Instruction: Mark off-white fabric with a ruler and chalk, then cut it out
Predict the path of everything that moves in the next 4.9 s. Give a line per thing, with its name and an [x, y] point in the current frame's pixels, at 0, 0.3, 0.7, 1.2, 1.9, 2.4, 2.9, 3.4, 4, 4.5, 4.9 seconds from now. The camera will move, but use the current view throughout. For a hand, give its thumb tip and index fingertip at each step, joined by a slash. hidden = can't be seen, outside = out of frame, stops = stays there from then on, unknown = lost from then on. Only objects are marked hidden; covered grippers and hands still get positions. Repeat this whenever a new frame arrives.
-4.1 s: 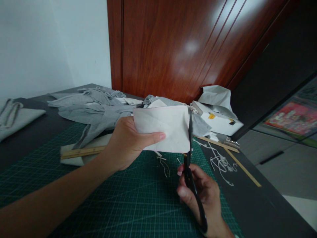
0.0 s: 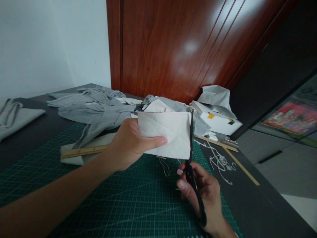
small off-white fabric rectangle: [166, 133] [166, 134] [166, 133] [166, 134] [166, 136] [166, 136] [167, 136] [165, 135] [159, 177] [179, 152] [173, 154]
black tailor's scissors: [189, 167] [188, 167] [189, 167] [189, 167] [189, 169] [190, 169] [190, 169] [189, 166] [196, 157] [215, 148] [212, 148]
left hand: [169, 142]/[167, 127] [169, 143]/[167, 129] [170, 143]/[168, 129] [169, 142]/[167, 127] [170, 146]/[170, 130] [170, 145]/[170, 129] [171, 145]/[170, 128] [169, 143]/[167, 128] [156, 182]/[166, 171] [184, 159]/[185, 143] [184, 165]/[184, 146]
right hand: [174, 181]/[179, 172] [174, 181]/[179, 170] [175, 181]/[179, 174] [174, 181]/[179, 173] [175, 180]/[179, 171] [175, 179]/[179, 172] [175, 178]/[178, 172] [173, 176]/[178, 171] [178, 174]/[187, 160] [192, 158]/[200, 155] [187, 162]/[197, 157]

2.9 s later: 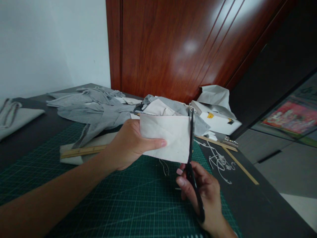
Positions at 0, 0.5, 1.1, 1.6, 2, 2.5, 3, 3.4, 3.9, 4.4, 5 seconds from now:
small off-white fabric rectangle: [166, 136] [164, 134] [159, 177] [178, 151] [172, 154] [155, 119] stops
black tailor's scissors: [189, 168] [188, 165] [195, 156] [214, 147] [212, 148] [182, 163] [179, 166] stops
left hand: [170, 145]/[169, 128] [168, 143]/[167, 128] [156, 181]/[165, 171] [183, 158]/[184, 142] [183, 164]/[183, 146] [167, 130]/[163, 110] [165, 128]/[159, 110] [164, 128]/[159, 110] [164, 129]/[159, 112] stops
right hand: [174, 177]/[178, 172] [172, 175]/[177, 170] [178, 173]/[186, 160] [191, 158]/[200, 154] [187, 161]/[197, 157] [171, 191]/[172, 168] [173, 203]/[170, 171] stops

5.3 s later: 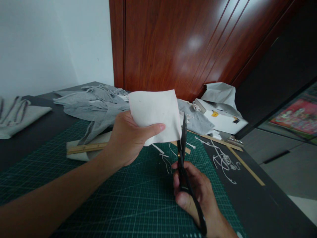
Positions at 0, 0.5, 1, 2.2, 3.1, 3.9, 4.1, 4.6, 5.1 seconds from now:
right hand: [175, 199]/[172, 169] [173, 198]/[172, 172] [176, 198]/[173, 172] [172, 192]/[174, 176] [169, 193]/[175, 178] [171, 191]/[175, 177] [171, 191]/[175, 178] [170, 190]/[175, 178] [170, 189]/[175, 178]

